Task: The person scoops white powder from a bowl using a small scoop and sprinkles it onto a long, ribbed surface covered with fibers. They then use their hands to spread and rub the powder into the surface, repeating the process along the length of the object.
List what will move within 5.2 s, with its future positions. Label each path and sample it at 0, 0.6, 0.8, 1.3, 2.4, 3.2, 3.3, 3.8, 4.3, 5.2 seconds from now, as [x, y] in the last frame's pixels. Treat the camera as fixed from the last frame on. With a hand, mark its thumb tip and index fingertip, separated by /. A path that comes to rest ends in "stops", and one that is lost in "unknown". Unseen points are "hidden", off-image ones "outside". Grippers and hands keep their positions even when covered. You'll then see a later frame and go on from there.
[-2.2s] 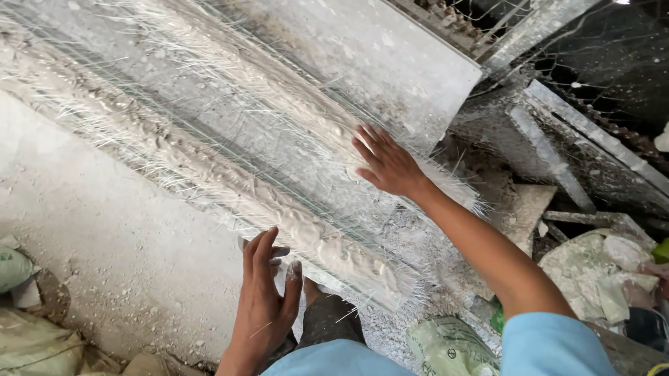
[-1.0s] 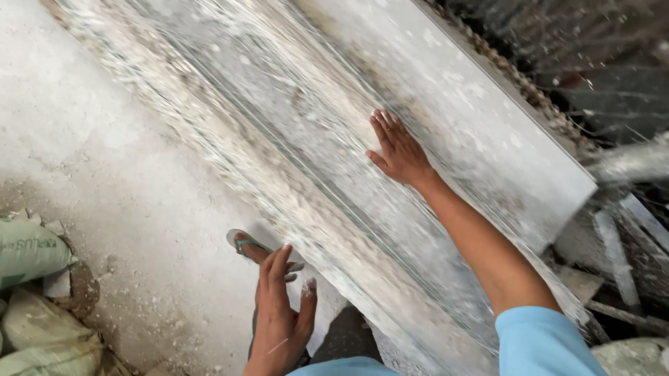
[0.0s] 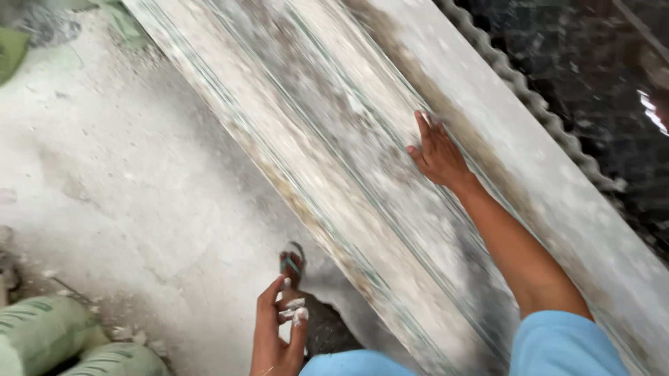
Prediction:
left hand: [300, 313]/[280, 279] [161, 85]/[145, 58] [132, 25]/[127, 7] [95, 16]/[93, 5] outside [106, 22]/[102, 10] [117, 38]/[108, 21] [277, 232]/[258, 205] outside outside
right hand: [408, 143]/[419, 108] outside outside outside outside [174, 27]/[183, 5] [190, 47]/[198, 24] [322, 190]/[326, 159] [448, 333]/[445, 299] outside

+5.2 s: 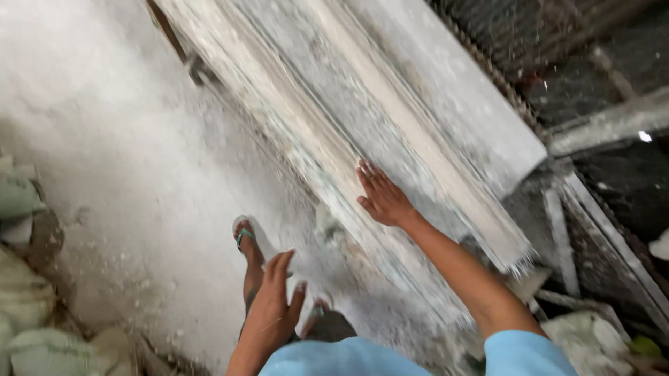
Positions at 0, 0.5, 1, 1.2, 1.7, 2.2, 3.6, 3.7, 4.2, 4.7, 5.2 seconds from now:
left hand: [303, 284]/[291, 251] [366, 341]/[368, 308] [377, 334]/[375, 302] [365, 337]/[361, 302] [260, 273]/[251, 240] [119, 123]/[113, 90] outside outside outside outside outside
right hand: [357, 201]/[359, 171] [435, 282]/[438, 253] [438, 280]/[452, 254] [416, 265]/[425, 238] [331, 169]/[336, 137] [231, 50]/[230, 10] outside outside outside outside outside

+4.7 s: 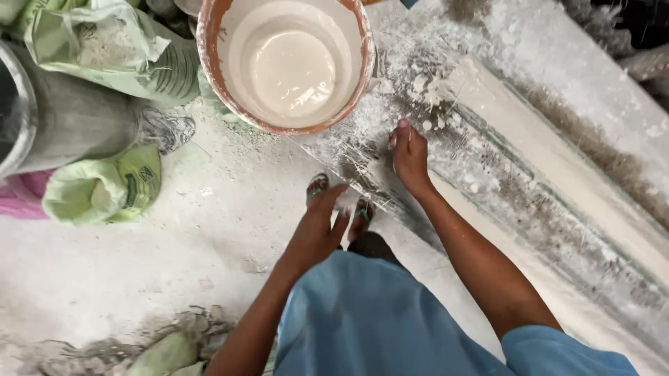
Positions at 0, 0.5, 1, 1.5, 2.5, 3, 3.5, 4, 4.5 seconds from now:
left hand: [346, 214]/[345, 186] [378, 161]/[393, 140] [365, 142]/[367, 140] [361, 142]/[378, 137] [416, 194]/[442, 203] [438, 196]/[456, 206] [470, 233]/[492, 242] [501, 264]/[516, 266] [567, 306]/[580, 313]
right hand: [396, 128]/[388, 142] [399, 173]/[402, 162] [366, 178]/[392, 158] [374, 175]/[397, 163] [434, 241]/[457, 238] [447, 264]/[469, 263] [468, 290]/[486, 286] [509, 340]/[526, 340] outside

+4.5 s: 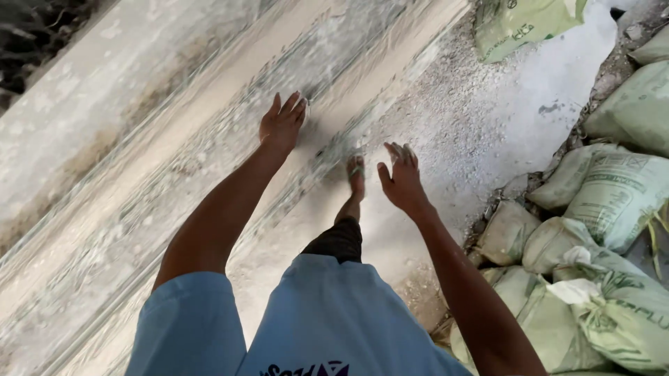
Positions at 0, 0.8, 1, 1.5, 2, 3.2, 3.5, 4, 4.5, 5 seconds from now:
left hand: [290, 128]/[304, 108] [406, 46]/[420, 31] [445, 40]/[457, 14] outside [492, 31]/outside [470, 9]/[464, 7] [408, 52]/[399, 52] [484, 24]/[457, 19] [502, 23]/[489, 7] [487, 26]/[466, 31]
right hand: [380, 166]/[387, 145] [484, 58]/[481, 50] [502, 25]/[496, 17] outside outside [476, 9]/outside [473, 9]/outside outside [462, 7]/[464, 2] [495, 3]/outside

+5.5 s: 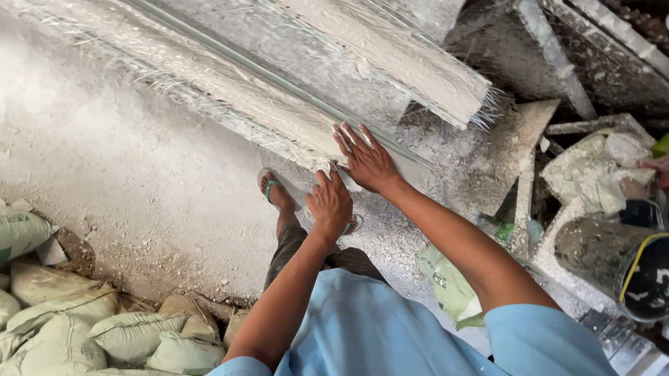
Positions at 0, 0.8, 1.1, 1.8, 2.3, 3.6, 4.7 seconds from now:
left hand: [339, 189]/[328, 165] [180, 99]/[169, 78] [48, 26]/[61, 13] [80, 50]/[71, 30] outside outside outside
right hand: [338, 166]/[336, 132] [176, 78]/[157, 38] [99, 35]/outside [91, 33]/outside outside outside outside

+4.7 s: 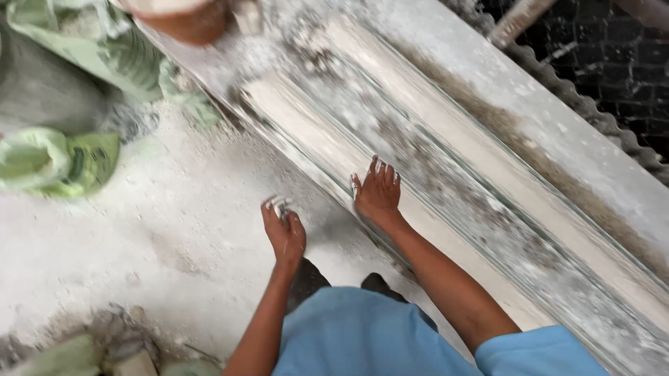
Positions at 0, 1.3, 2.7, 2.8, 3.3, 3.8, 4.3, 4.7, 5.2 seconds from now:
left hand: [289, 214]/[290, 199] outside outside outside outside outside [308, 317]/[300, 302] [174, 183]/[170, 165] [179, 144]/[181, 125]
right hand: [353, 176]/[377, 156] outside outside outside outside/[570, 373] [457, 301]/[460, 275] [330, 179]/[331, 149] [229, 82]/[229, 50] outside

